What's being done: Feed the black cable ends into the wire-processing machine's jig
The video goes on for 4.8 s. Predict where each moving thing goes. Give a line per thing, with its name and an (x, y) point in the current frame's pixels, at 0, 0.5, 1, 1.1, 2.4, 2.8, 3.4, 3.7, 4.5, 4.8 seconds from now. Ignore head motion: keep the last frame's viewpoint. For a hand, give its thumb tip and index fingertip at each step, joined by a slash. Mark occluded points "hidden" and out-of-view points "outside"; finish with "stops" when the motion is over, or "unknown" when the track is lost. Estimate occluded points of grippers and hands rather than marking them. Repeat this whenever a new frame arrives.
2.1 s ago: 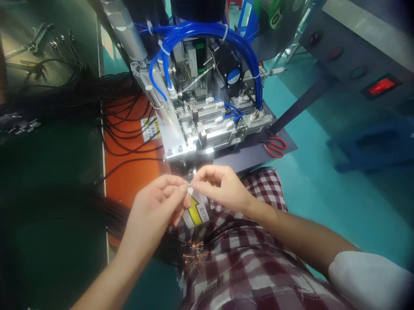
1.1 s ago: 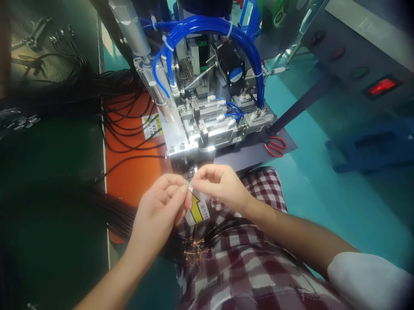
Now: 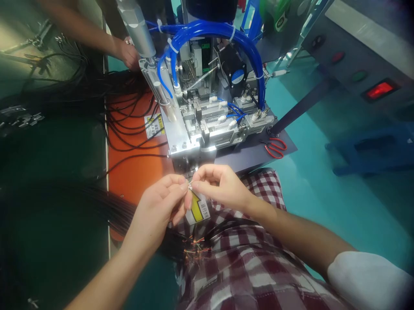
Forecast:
black cable with stripped wire ends: (190, 185) (190, 185) (189, 183) (190, 184) (191, 186) (192, 183) (198, 170) stops
left hand: (191, 181)/(189, 193) (190, 182)/(189, 194) (189, 182)/(186, 197) (189, 182)/(185, 197) (191, 183)/(189, 196) (193, 185)/(190, 186) (188, 178)/(196, 173) (186, 178)/(194, 172) (183, 177)/(194, 170) (182, 177)/(194, 170)
right hand: (189, 189)/(196, 188) (189, 189)/(196, 185) (189, 186)/(195, 186) (190, 184)/(194, 185) (193, 180)/(198, 189) (197, 176)/(204, 182) (200, 166)/(207, 173) (200, 165)/(206, 172) stops

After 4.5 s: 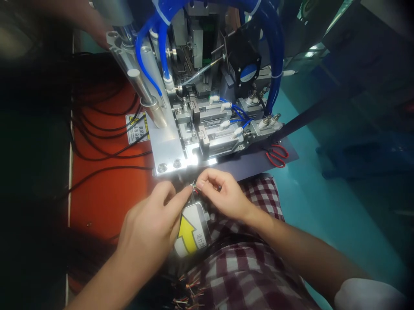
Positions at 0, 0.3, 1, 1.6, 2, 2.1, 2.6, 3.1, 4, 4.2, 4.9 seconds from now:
black cable with stripped wire ends: (193, 187) (194, 186) (194, 187) (194, 185) (194, 186) (194, 187) (194, 187) (195, 198) (193, 211) stops
left hand: (175, 201)/(189, 188) (173, 200)/(188, 188) (174, 201)/(188, 188) (176, 201)/(189, 188) (178, 201)/(189, 188) (178, 201)/(188, 188) (177, 200)/(188, 188) (189, 210)/(193, 196) (192, 208)/(185, 214) stops
right hand: (197, 183)/(202, 191) (196, 184)/(201, 191) (197, 182)/(200, 187) (199, 182)/(199, 188) (197, 182)/(200, 189) (197, 181)/(201, 189) (196, 187)/(199, 189) (198, 196)/(202, 197) (192, 211)/(200, 215) (194, 208)/(201, 211) (190, 215)/(197, 212)

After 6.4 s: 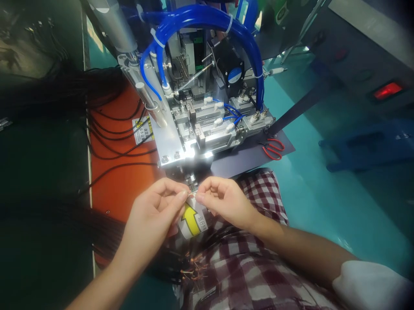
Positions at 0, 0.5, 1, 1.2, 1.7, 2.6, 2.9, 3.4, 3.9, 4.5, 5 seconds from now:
black cable with stripped wire ends: (191, 195) (194, 194) (194, 185) (193, 183) (192, 180) stops
left hand: (190, 190)/(185, 197) (194, 193)/(188, 198) (188, 189)/(192, 192) (188, 185)/(189, 189) (182, 188)/(191, 184) (176, 195)/(192, 180) (178, 191)/(192, 180) stops
right hand: (190, 201)/(200, 200) (196, 193)/(202, 198) (197, 183)/(203, 188) (193, 183)/(202, 186) (195, 175)/(202, 182) (196, 174)/(201, 181) (197, 174)/(201, 181) (197, 174)/(201, 180) (197, 175)/(201, 181) (197, 174)/(199, 180) (197, 178)/(198, 181)

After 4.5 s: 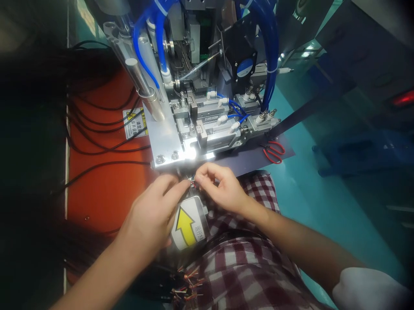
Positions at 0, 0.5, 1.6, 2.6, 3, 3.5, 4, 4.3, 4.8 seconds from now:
left hand: (173, 194)/(189, 184) (174, 193)/(188, 184) (176, 193)/(189, 184) (178, 193)/(189, 184) (178, 193)/(189, 184) (176, 193)/(189, 184) (176, 193)/(188, 183) (178, 192)/(186, 183) (186, 192)/(189, 177)
right hand: (196, 177)/(198, 184) (196, 181)/(197, 185) (194, 182)/(197, 184) (199, 188)/(198, 192) (197, 184)/(199, 187) (197, 179)/(199, 181) (197, 179)/(194, 181) (193, 178)/(190, 183) (203, 184)/(185, 182)

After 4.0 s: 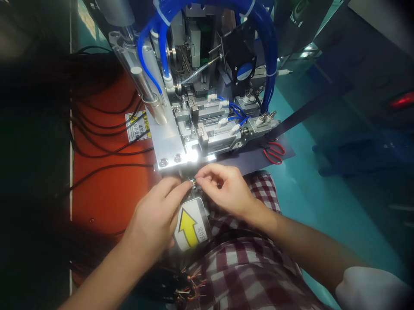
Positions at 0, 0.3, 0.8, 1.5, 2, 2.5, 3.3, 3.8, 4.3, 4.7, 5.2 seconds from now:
left hand: (179, 195)/(190, 185) (181, 193)/(189, 184) (188, 193)/(191, 178) (195, 181)/(191, 175) (191, 183)/(190, 181) (190, 201)/(209, 182) (184, 210)/(194, 192) (179, 214)/(193, 192) (179, 213)/(195, 187) stops

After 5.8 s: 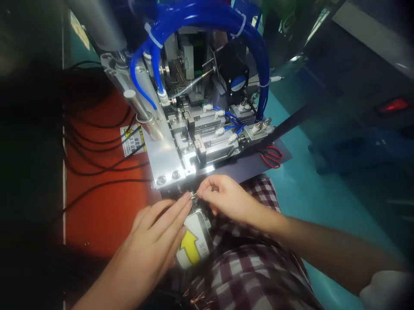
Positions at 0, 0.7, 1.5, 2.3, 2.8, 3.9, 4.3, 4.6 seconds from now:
right hand: (199, 194)/(203, 200) (197, 194)/(199, 197) (194, 188)/(195, 195) (197, 197)/(199, 200) (198, 195)/(198, 198) (198, 194)/(201, 200) stops

